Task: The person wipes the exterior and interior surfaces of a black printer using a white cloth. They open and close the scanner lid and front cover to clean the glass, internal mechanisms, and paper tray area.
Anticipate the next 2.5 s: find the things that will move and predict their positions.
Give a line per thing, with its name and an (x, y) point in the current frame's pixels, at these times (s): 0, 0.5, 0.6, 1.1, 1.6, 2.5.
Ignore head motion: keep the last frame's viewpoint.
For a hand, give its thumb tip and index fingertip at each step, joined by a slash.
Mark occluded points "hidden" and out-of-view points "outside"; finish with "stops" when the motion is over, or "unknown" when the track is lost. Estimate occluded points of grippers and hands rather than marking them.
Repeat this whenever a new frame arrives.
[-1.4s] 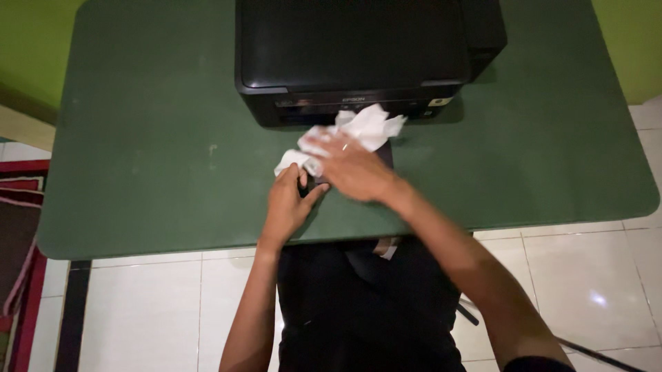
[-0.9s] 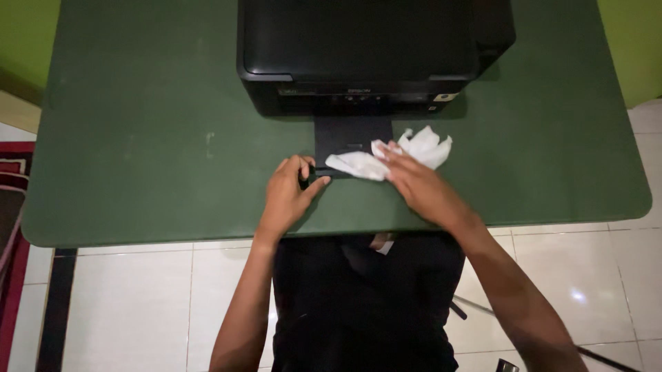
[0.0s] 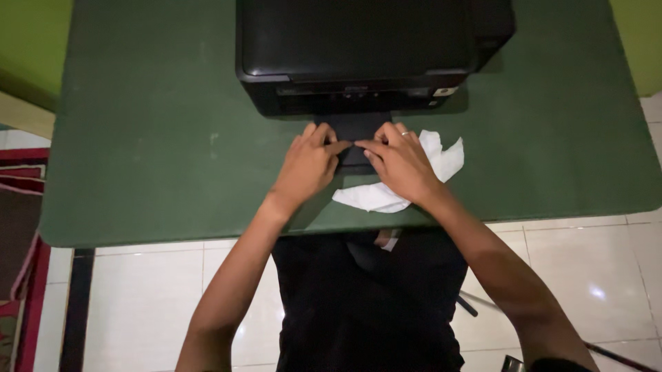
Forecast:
white cloth: (409, 178) (409, 178) (409, 178) (409, 173) (409, 163) (354, 144)
black paper tray stopper flap: (354, 155) (356, 160) (357, 168) (360, 178) (353, 179) (353, 179)
left hand: (335, 159)/(348, 144) (349, 164)/(348, 155) (350, 171)/(346, 163) (347, 193)/(343, 181) (320, 188)/(316, 185) (331, 183)/(334, 177)
right hand: (366, 156)/(357, 145) (366, 163)/(367, 155) (366, 170)/(367, 161) (366, 207)/(374, 187) (424, 164)/(406, 163) (358, 162)/(327, 152)

